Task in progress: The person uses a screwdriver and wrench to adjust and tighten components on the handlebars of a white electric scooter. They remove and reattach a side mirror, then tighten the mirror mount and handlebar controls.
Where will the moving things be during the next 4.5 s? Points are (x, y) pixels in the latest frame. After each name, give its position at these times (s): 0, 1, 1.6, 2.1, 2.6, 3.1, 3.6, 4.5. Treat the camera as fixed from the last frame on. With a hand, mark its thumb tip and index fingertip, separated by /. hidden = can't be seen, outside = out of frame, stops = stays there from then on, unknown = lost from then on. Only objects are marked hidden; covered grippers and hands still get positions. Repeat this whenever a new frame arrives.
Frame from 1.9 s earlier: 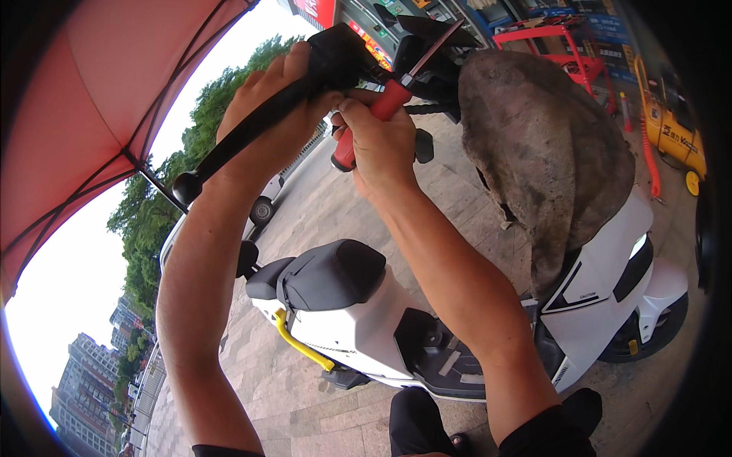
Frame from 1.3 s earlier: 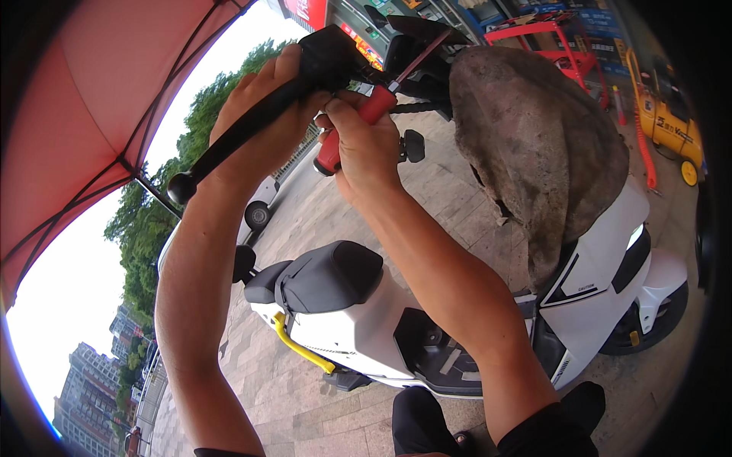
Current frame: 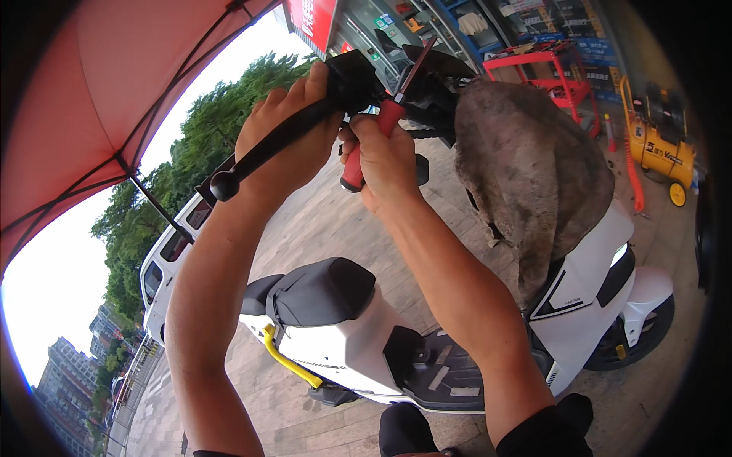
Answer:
left hand: (332, 116)/(319, 73) (271, 143)/(255, 141) (245, 154)/(241, 107) (251, 154)/(247, 119) (259, 153)/(249, 123) (266, 130)/(248, 108) (253, 145)/(225, 115) (261, 145)/(235, 125)

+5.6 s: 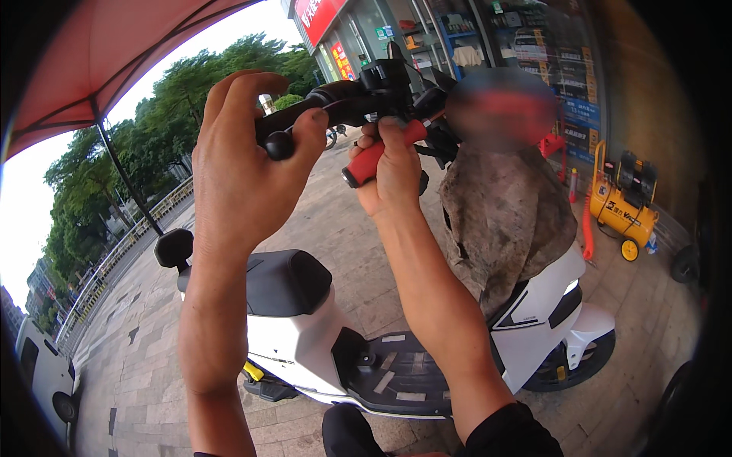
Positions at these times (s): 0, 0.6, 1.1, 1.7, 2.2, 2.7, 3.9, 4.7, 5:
red-handled screwdriver: (412, 131) (404, 132) (399, 284) (406, 204) (401, 204) (391, 199) (389, 201) (385, 196) (391, 197)
right hand: (388, 116)/(379, 124) (382, 116)/(369, 125) (397, 303)/(395, 282) (409, 234)/(410, 206) (404, 234)/(405, 206) (403, 228)/(392, 210) (409, 246)/(387, 240) (409, 232)/(379, 233) (415, 234)/(384, 238)

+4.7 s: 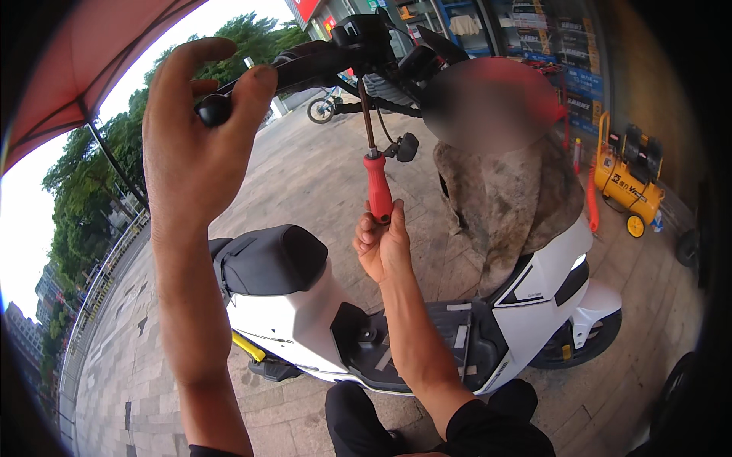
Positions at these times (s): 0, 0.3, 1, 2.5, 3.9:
left hand: (269, 76)/(232, 56) (274, 79)/(234, 58) (250, 77)/(224, 51) (264, 75)/(228, 50) (267, 79)/(211, 54)
right hand: (402, 202)/(370, 204) (409, 204)/(376, 209) (420, 212)/(377, 220) (401, 213)/(375, 207) (392, 182)/(373, 198)

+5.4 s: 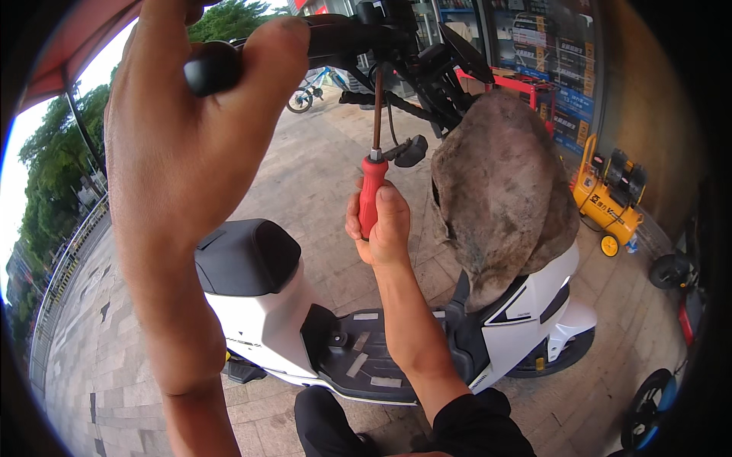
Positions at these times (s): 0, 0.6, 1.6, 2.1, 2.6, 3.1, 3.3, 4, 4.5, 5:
red-handled screwdriver: (375, 165) (376, 160) (380, 164) (378, 168) (373, 169) (374, 372) (430, 424) (534, 398) (539, 410) (555, 432)
left hand: (295, 39)/outside (288, 45)/(221, 6) (303, 38)/outside (285, 55)/(221, 6) (292, 64)/(219, 8) (353, 181)/(270, 45) (309, 114)/(251, 53) (331, 193)/(279, 75) (316, 176)/(286, 74) (179, 154)/(176, 161)
right hand: (383, 186)/(359, 181) (376, 180)/(365, 167) (391, 175)/(357, 181) (387, 177)/(367, 176) (396, 183)/(355, 192) (369, 354)/(359, 360) (436, 428)/(427, 442) (539, 400)/(527, 423) (543, 414)/(532, 437) (554, 442)/(541, 455)

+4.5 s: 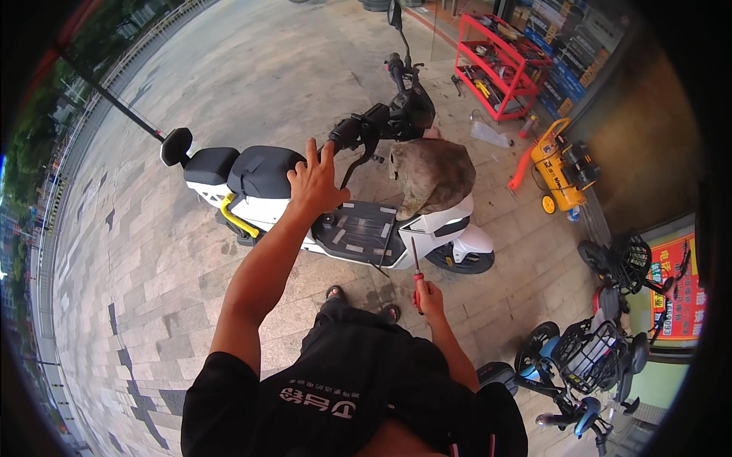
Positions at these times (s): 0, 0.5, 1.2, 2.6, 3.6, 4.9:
red-handled screwdriver: (419, 278) (432, 298) (439, 280) (538, 247) (539, 94) hidden
black side mirror with stem: hidden hidden hidden hidden (533, 61) (510, 38)
left hand: (341, 194)/(328, 143) (288, 174)/(274, 164) (363, 174)/(367, 172) (394, 309)/(386, 311) (473, 114)/(467, 117) (457, 90)/(453, 96)
right hand: (419, 280)/(415, 291) (429, 302)/(424, 308) (432, 286)/(434, 284) (538, 256)/(535, 254) (541, 99)/(541, 97) (512, 55)/(516, 58)

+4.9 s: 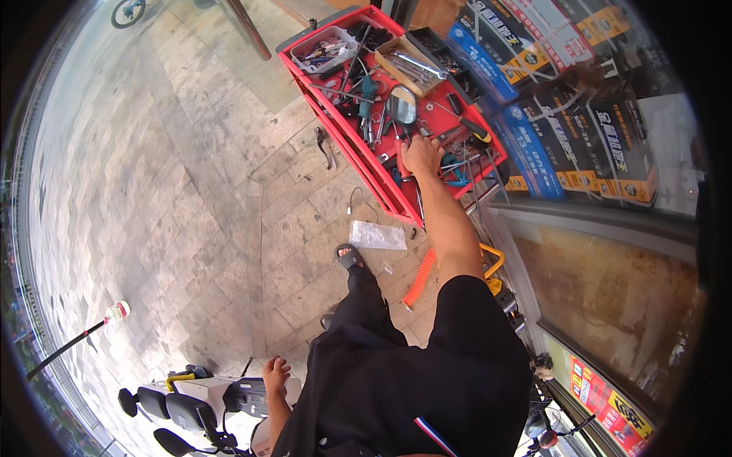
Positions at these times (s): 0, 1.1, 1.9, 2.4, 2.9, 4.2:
black side mirror with stem: (403, 111) outside outside outside outside outside
left hand: (280, 359)/(280, 356) (349, 421)/(344, 415) outside outside outside outside
right hand: (406, 143)/(418, 143) outside outside outside outside outside

